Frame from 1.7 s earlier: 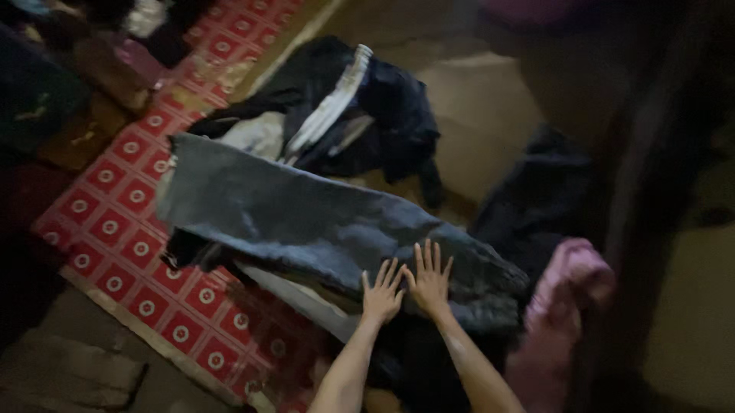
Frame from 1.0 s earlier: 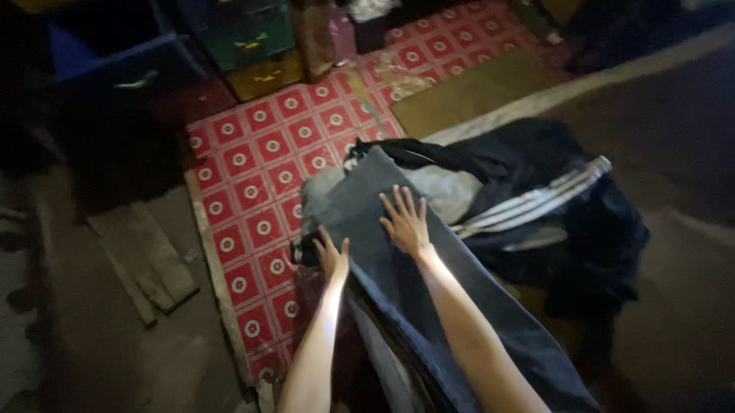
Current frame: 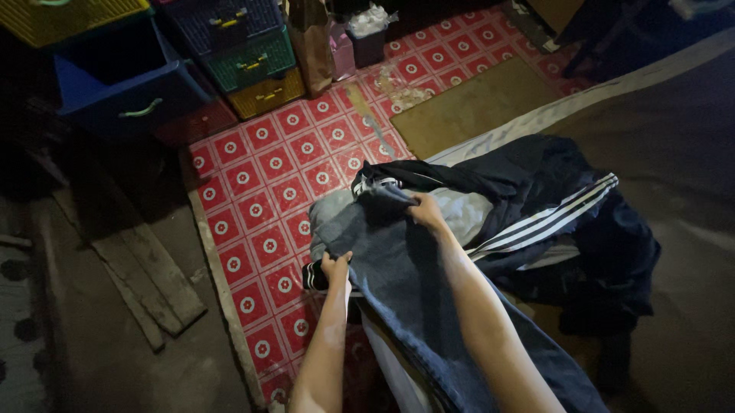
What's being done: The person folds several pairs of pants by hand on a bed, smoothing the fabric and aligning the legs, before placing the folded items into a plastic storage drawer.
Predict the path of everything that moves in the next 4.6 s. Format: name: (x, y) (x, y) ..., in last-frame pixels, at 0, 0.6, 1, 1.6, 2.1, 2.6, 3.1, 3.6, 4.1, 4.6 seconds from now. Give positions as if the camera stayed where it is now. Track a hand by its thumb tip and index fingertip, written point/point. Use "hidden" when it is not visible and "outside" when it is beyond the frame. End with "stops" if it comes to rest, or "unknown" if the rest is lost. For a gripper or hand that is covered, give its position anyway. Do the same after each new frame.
blue-gray denim jeans: (434, 312) (453, 332) (453, 332) (432, 298) (453, 321) (438, 279) (433, 280) (432, 292) (426, 271) (429, 285)
left hand: (351, 251)/(339, 243) (371, 265)/(336, 254) (497, 412)/(479, 372) outside outside (487, 375)/(459, 366) (489, 393)/(477, 390) (466, 330)/(460, 340) (473, 349)/(471, 349) (519, 400)/(522, 377)
right hand: (406, 209)/(406, 206) (454, 236)/(460, 224) (531, 378)/(547, 350) outside outside/(594, 412) (509, 348)/(518, 327) (536, 330)/(541, 326) (499, 332)/(503, 321) (501, 331)/(499, 309) (530, 353)/(549, 326)

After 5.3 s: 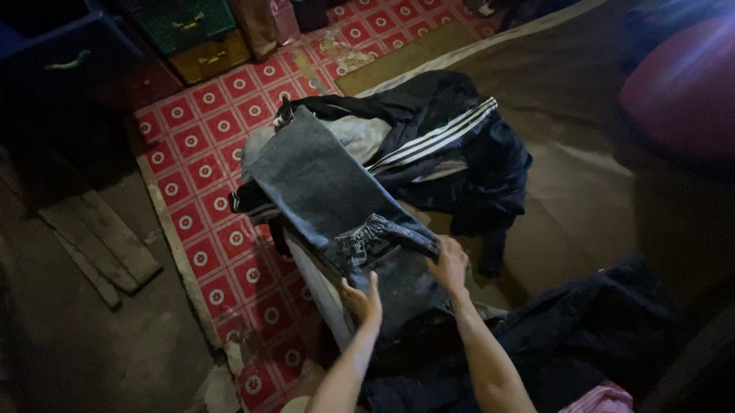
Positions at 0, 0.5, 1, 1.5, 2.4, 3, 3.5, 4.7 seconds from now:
blue-gray denim jeans: (350, 218) (349, 212) (344, 206) (324, 183) (302, 167) (306, 168) (310, 176) (329, 200)
left hand: (375, 271)/(341, 273) (357, 259)/(341, 254) (381, 292)/(379, 283) (311, 214)/(312, 209) (282, 186)/(259, 182) (267, 179)/(256, 188) (244, 185)/(250, 190) (317, 253)/(322, 258)
right hand: (427, 259)/(442, 233) (416, 238)/(419, 228) (428, 242)/(454, 240) (390, 163)/(390, 160) (349, 163)/(363, 150) (355, 146)/(357, 144) (377, 121)/(377, 130) (399, 197)/(396, 199)

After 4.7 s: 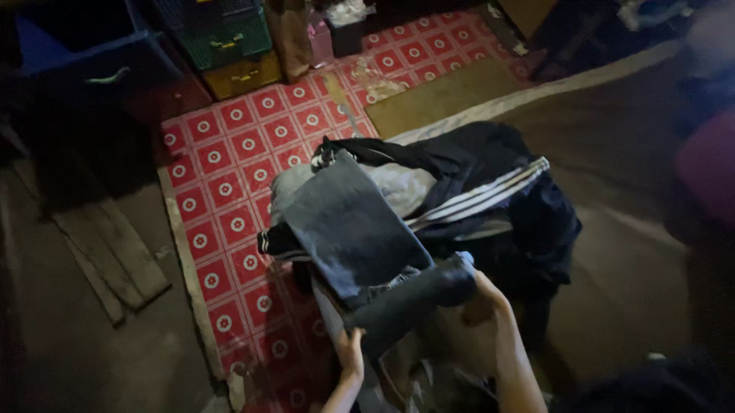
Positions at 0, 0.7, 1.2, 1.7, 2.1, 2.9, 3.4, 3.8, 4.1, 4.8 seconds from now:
blue-gray denim jeans: (373, 262) (385, 277) (388, 294) (384, 291) (389, 291) (354, 240) (359, 240) (353, 243) (361, 247) (362, 245)
left hand: (358, 320)/(361, 322) (406, 396)/(406, 401) (404, 381)/(399, 383) (405, 383)/(396, 385) outside/(417, 394) (327, 259)/(306, 262) (315, 246)/(299, 247) (395, 242)/(409, 222) (402, 233)/(408, 227) (380, 305)/(331, 300)
right hand: (452, 270)/(445, 266) (497, 320)/(492, 324) (443, 319)/(455, 303) (459, 322)/(467, 305) (475, 332)/(490, 312) (397, 240)/(404, 215) (408, 207)/(413, 212) (407, 262)/(421, 245) (437, 269)/(438, 267) (419, 267)/(424, 266)

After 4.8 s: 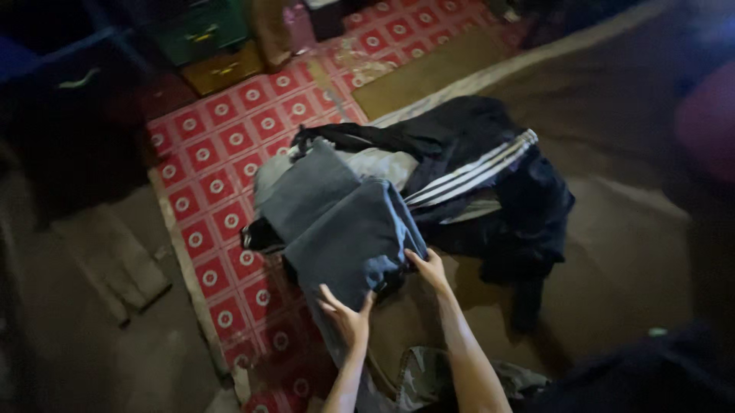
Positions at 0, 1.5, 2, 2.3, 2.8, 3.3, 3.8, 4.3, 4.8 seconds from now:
blue-gray denim jeans: (345, 232) (358, 222) (363, 234) (365, 238) (384, 250) (351, 292) (358, 286) (360, 295) (354, 285)
left hand: (365, 290)/(315, 288) (343, 208)/(330, 187) (356, 212)/(345, 186) (349, 214)/(334, 196) (374, 257)/(373, 240) (306, 296)/(303, 292) (313, 275)/(309, 266) (324, 279)/(321, 261) (307, 262)/(320, 266)
right hand: (405, 250)/(412, 248) (371, 213)/(383, 187) (411, 224)/(439, 217) (369, 264)/(371, 260) (355, 293)/(371, 275) (338, 349)/(354, 321) (387, 302)/(405, 299) (371, 322)/(382, 312) (392, 305)/(395, 282)

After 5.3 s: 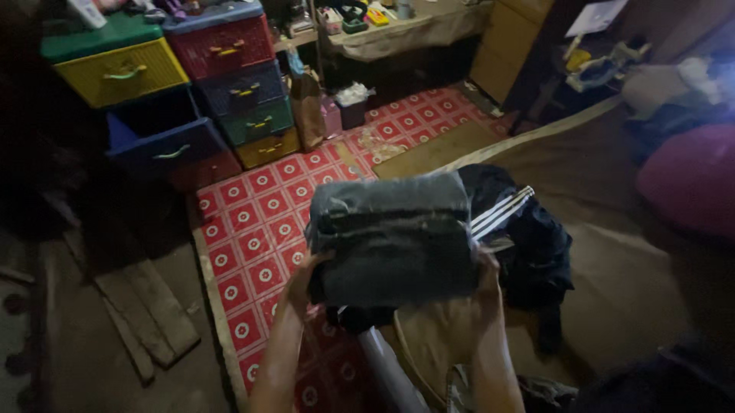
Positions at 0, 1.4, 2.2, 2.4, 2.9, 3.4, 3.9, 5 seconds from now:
blue-gray denim jeans: (393, 241) (385, 250) (352, 248) (355, 250) (329, 233) (215, 201) (142, 143) (130, 99)
left hand: (332, 251)/(344, 247) (384, 256)/(373, 241) (315, 252)/(306, 247) (278, 234)/(257, 227) (279, 232)/(245, 206) (177, 210)/(140, 184) (113, 157)/(83, 133) (117, 116)/(100, 96)
right hand: (459, 256)/(442, 232) (340, 260)/(357, 226) (395, 242)/(393, 220) (399, 236)/(398, 214) (359, 210)/(385, 166) (255, 176)/(265, 137) (185, 130)/(192, 99) (165, 101)/(165, 84)

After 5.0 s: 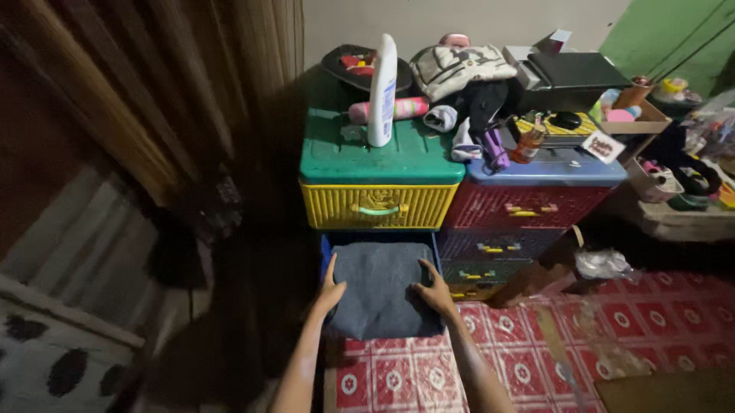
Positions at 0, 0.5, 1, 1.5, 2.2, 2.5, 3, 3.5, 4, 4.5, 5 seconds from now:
blue-gray denim jeans: (381, 289) (369, 276) (373, 278) (367, 276) (368, 272) hidden hidden hidden hidden hidden hidden
left hand: (344, 280)/(336, 247) (343, 285)/(342, 251) (350, 278)/(346, 249) (348, 271)/(346, 262) (456, 355)/(464, 304) outside outside unknown
right hand: (412, 283)/(420, 255) (389, 270)/(398, 246) (392, 264)/(401, 252) (384, 271)/(393, 257) (513, 365)/(551, 348) outside outside unknown

